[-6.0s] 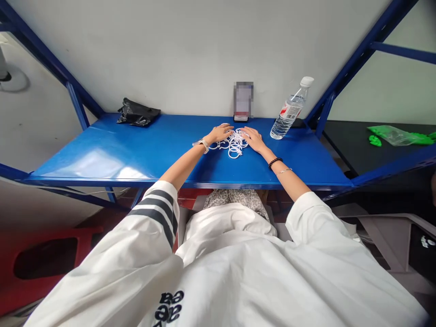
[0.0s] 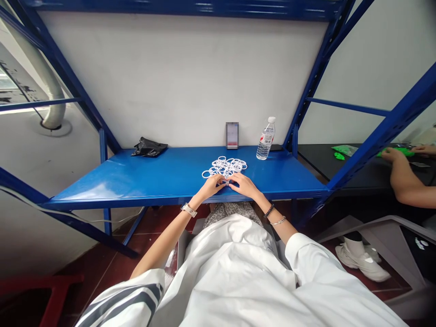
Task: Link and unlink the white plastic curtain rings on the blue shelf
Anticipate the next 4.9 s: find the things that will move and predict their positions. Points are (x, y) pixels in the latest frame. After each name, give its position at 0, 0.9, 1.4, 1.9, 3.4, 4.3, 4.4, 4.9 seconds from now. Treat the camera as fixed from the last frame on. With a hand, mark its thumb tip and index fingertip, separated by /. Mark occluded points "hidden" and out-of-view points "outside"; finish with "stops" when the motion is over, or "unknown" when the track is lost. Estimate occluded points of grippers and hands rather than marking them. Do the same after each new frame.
left hand: (227, 183)/(226, 183) (228, 181)/(226, 183) (229, 180)/(227, 179) (227, 179)/(228, 175) (225, 181)/(230, 173) stops
right hand: (230, 184)/(226, 181) (230, 182)/(228, 183) (230, 181)/(230, 185) (231, 179)/(231, 180) (233, 179)/(229, 171) (235, 176)/(232, 170) stops

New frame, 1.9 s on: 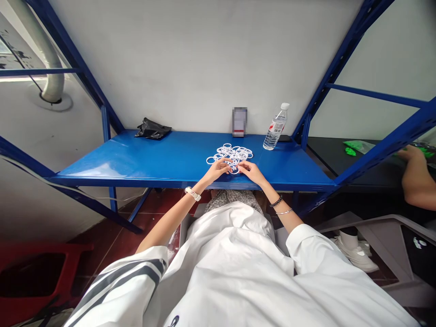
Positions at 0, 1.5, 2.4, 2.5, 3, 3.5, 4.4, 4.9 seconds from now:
right hand: (237, 167)/(236, 168) (239, 167)/(235, 159) stops

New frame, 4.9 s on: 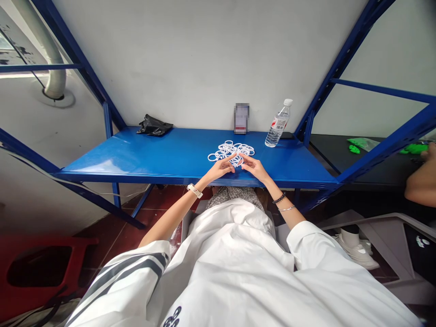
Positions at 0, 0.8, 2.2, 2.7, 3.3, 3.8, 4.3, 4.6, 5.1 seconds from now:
white plastic curtain ring with clip: (236, 162) (237, 161) (236, 163) (237, 164) (237, 165) (236, 166) (228, 171) stops
left hand: (234, 168)/(237, 153) (233, 168)/(237, 153) (233, 168)/(238, 156) (234, 168)/(239, 158) (236, 168)/(239, 158) (236, 168)/(240, 161) (231, 167)/(238, 163) (232, 167)/(238, 165) (232, 169)/(238, 168)
right hand: (241, 165)/(236, 154) (241, 165)/(237, 154) (241, 165)/(237, 157) (241, 164)/(239, 159) (241, 164)/(238, 158) (241, 163)/(238, 160) (239, 165)/(237, 161) (237, 168)/(234, 162) (233, 172)/(230, 169)

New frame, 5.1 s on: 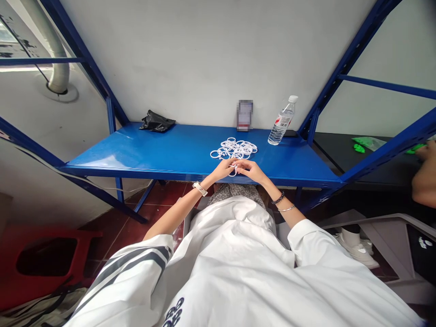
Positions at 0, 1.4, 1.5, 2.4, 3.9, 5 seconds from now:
white plastic curtain ring with clip: (232, 171) (235, 161) stops
left hand: (234, 167)/(241, 165) (238, 167)/(240, 157) (239, 167)/(240, 157) (240, 168)/(240, 160) (238, 157)/(235, 168) (241, 164)/(240, 162)
right hand: (236, 169)/(232, 166) (241, 162)/(241, 162) (241, 163)/(240, 161) (240, 164)/(240, 164) (239, 165)/(239, 164) (241, 161)/(242, 169)

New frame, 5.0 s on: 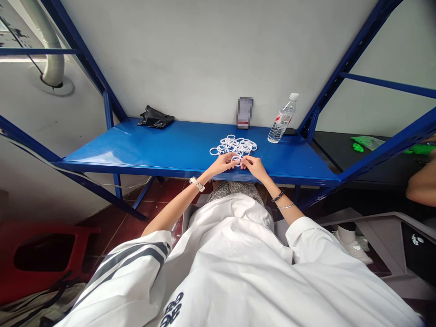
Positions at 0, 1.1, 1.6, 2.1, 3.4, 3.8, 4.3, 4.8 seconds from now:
left hand: (241, 161)/(239, 159) (243, 164)/(237, 165) (242, 164)/(237, 166) (240, 164)/(237, 167) (242, 164)/(237, 168) (242, 163)/(236, 168) stops

